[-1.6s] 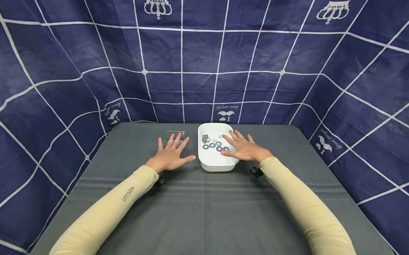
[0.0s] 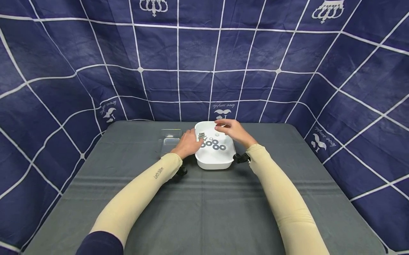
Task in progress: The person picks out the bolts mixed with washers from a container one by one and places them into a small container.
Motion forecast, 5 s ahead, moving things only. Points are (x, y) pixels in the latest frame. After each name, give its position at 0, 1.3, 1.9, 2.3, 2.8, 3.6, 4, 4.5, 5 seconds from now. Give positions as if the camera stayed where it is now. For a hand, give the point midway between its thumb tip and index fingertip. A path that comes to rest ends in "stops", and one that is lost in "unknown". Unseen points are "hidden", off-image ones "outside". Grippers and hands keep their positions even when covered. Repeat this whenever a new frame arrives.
right hand: (212, 125) (204, 123) (203, 130) (204, 133) (205, 138) (204, 139) stops

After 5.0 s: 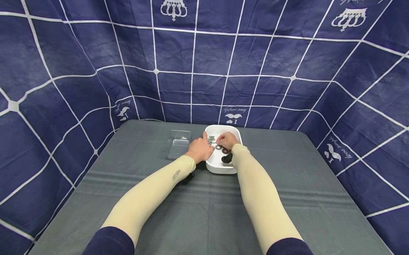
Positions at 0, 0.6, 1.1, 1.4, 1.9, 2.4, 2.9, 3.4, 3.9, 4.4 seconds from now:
small silver bolt: hidden hidden hidden (217, 140) (216, 134) (214, 128) (209, 125) (202, 123) (197, 123) (194, 123)
left hand: (205, 140) (206, 141) (205, 139) (205, 139) (206, 143) (202, 140) (189, 136) (176, 137) (167, 136) (168, 137)
right hand: (216, 144) (217, 145) (218, 144) (218, 140) (217, 135) (215, 129) (210, 125) (202, 124) (197, 124) (195, 124)

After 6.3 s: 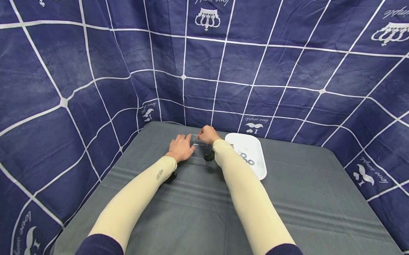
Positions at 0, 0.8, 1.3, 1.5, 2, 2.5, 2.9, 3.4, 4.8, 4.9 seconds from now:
small silver bolt: (196, 140) (197, 150) hidden hidden hidden hidden hidden hidden hidden hidden
left hand: (190, 141) (189, 141) (189, 141) (189, 141) (190, 140) (196, 140) (204, 137) (218, 138) (226, 146) (227, 146)
right hand: (197, 139) (199, 137) (207, 136) (210, 136) (221, 136) (231, 137) (238, 137) stops

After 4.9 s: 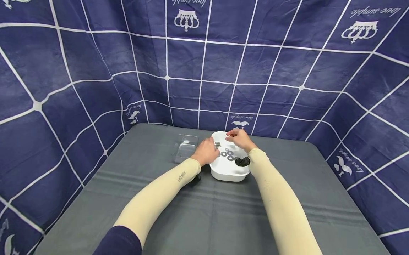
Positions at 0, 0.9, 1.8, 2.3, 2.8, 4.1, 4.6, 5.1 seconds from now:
right hand: (225, 137) (223, 140) (220, 146) (220, 147) (219, 148) (224, 149) (224, 148) (224, 141)

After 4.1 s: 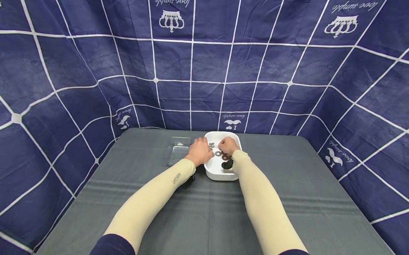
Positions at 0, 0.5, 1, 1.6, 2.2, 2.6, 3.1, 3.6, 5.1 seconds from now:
small silver bolt: hidden (216, 146) (216, 139) (213, 133) (207, 130) (203, 130) (197, 130) (191, 129) (177, 135)
left hand: (205, 145) (205, 146) (205, 144) (199, 138) (189, 137) (182, 135) (176, 137) (169, 140) (166, 144)
right hand: (218, 149) (218, 148) (217, 140) (215, 134) (209, 132) (205, 131) (199, 131) (193, 131) (178, 136)

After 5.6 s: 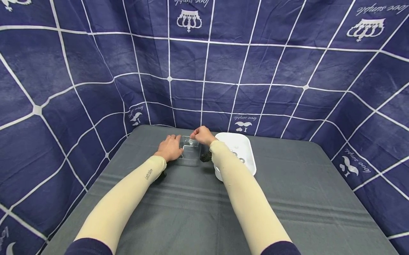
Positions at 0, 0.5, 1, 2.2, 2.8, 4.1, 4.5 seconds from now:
small silver bolt: (188, 140) (190, 151) (190, 151) hidden hidden hidden hidden
left hand: (178, 143) (178, 143) (178, 143) (190, 139) (198, 137) (216, 142) (215, 146)
right hand: (188, 139) (189, 138) (194, 136) (210, 136) (218, 139) (227, 144) (225, 147)

